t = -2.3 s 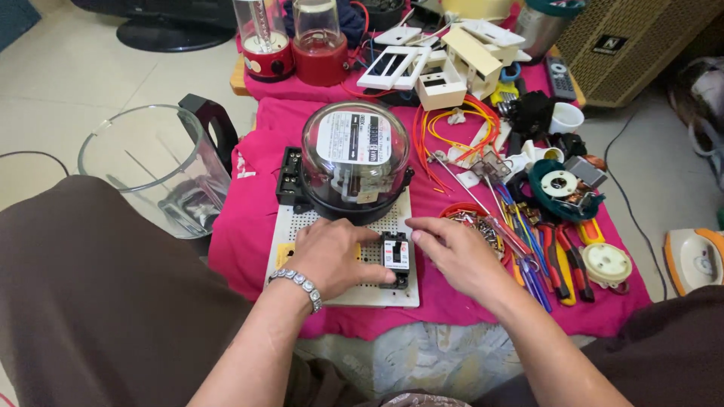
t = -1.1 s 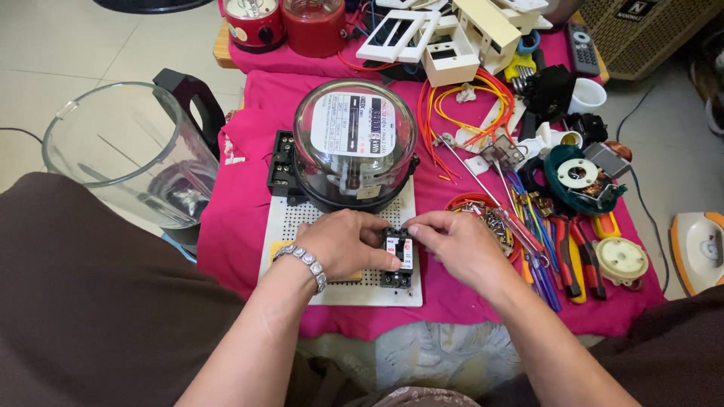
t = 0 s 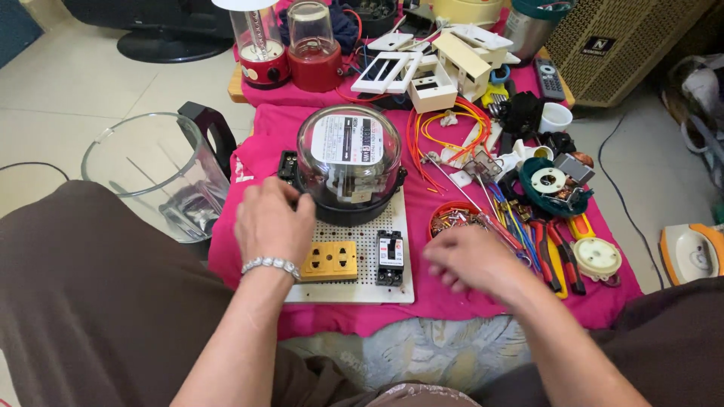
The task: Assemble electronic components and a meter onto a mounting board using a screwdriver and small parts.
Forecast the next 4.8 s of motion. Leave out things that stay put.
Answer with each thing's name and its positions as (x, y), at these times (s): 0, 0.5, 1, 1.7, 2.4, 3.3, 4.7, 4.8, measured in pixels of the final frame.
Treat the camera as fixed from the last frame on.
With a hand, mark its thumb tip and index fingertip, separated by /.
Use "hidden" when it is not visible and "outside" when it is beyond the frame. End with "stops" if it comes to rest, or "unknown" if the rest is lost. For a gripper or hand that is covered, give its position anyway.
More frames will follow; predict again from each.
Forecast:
left hand: (308, 200)/(295, 201) (375, 234)/(383, 227) (380, 230)/(390, 225) (378, 229)/(386, 224) (379, 230)/(387, 226) (380, 230)/(387, 225) (373, 230)/(382, 225) (372, 229)/(381, 226)
right hand: (429, 252)/(429, 252) (477, 237)/(471, 232) (450, 233)/(449, 232) (470, 226)/(466, 216) (473, 227)/(463, 222) (457, 244)/(449, 241) (426, 216)/(425, 206) (423, 218)/(422, 207)

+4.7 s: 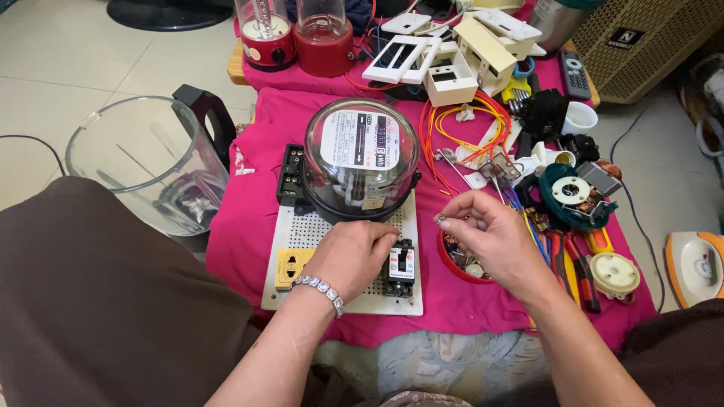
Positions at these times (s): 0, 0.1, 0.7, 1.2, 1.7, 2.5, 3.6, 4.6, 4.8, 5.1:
red-handled screwdriver: (462, 179) (462, 179) (462, 179) (462, 179) (462, 179) (462, 179) (462, 179) (496, 218) (509, 206) (495, 208)
small metal screw: (440, 218) (437, 219) (411, 233) (399, 236) (400, 239) (407, 234) (429, 219) hidden hidden hidden
right hand: (444, 225)/(444, 214) (441, 227)/(441, 215) (422, 240)/(412, 228) (414, 246)/(406, 238) (419, 250)/(409, 244) (419, 236)/(414, 234) (442, 218)/(434, 220) (509, 253)/(518, 238) (536, 237)/(545, 231) (539, 229)/(537, 226)

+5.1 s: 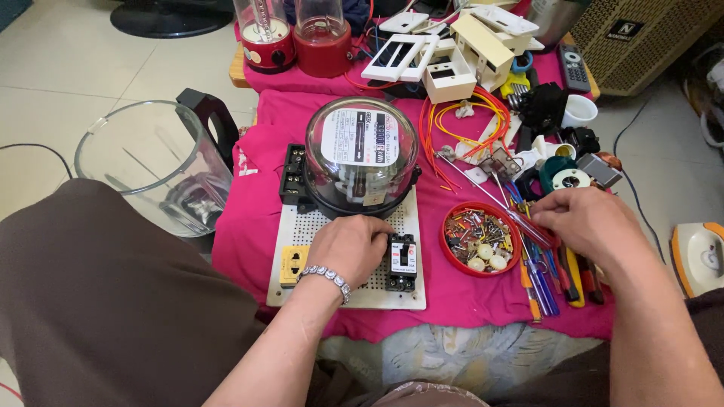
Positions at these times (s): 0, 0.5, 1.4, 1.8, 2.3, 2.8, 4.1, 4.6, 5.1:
right hand: (539, 220)/(538, 218) (507, 262)/(505, 263) (504, 254)/(497, 253) (511, 250)/(504, 251) (503, 257)/(510, 259) (522, 245)/(515, 241) (508, 227)/(495, 219) (509, 225)/(511, 227) (503, 218)/(500, 215)

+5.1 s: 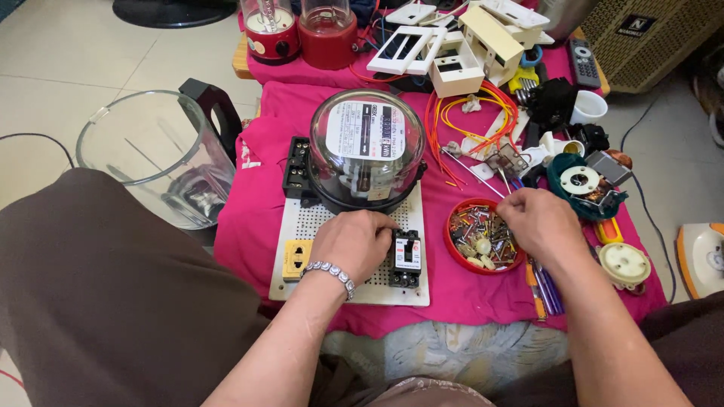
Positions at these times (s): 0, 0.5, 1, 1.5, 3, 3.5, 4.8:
right hand: (507, 214)/(505, 212) (496, 220)/(491, 219) (500, 211)/(497, 212) (493, 216)/(491, 215) (467, 210)/(462, 208) (471, 258)/(467, 247) (481, 256)/(477, 253)

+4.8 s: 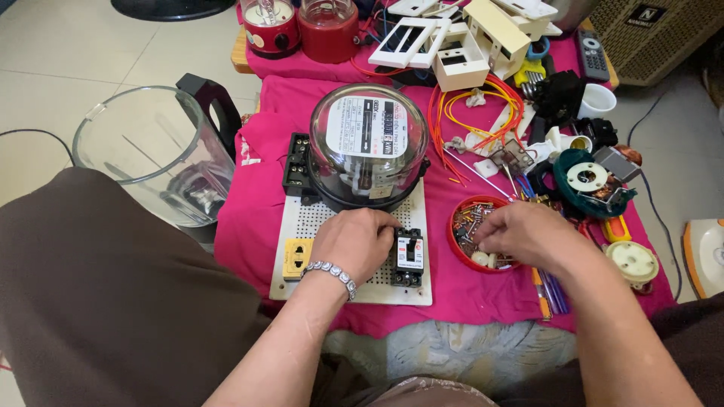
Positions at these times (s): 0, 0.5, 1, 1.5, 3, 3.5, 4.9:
small metal screw: hidden hidden (467, 209) (461, 212) (408, 224) stops
right hand: (484, 251)/(480, 248) (473, 248)/(480, 251) (479, 196)/(469, 200) (478, 214)/(457, 201) (414, 224)/(414, 221) (413, 223)/(412, 220) (412, 231)/(413, 219)

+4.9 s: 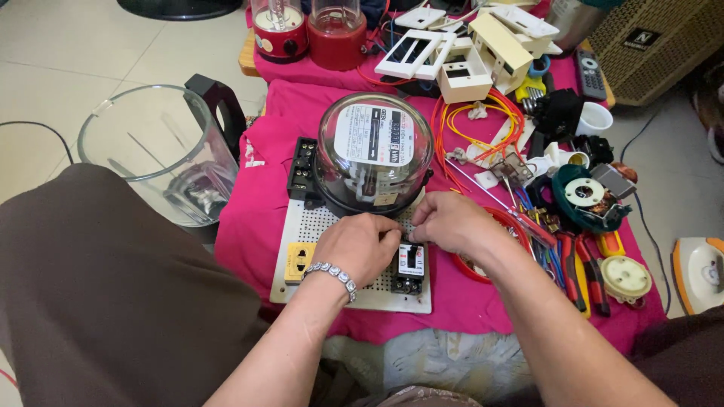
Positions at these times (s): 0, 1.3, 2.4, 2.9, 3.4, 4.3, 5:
red-handled screwdriver: (505, 207) (595, 162) (514, 186) (491, 193) (438, 182) (468, 203) (455, 188)
right hand: (413, 239)/(414, 226) (679, 143)/(670, 145) (503, 145)/(493, 148) (455, 164)/(465, 97) (421, 115)/(420, 108) (428, 178)/(443, 156) (428, 181)/(446, 149)

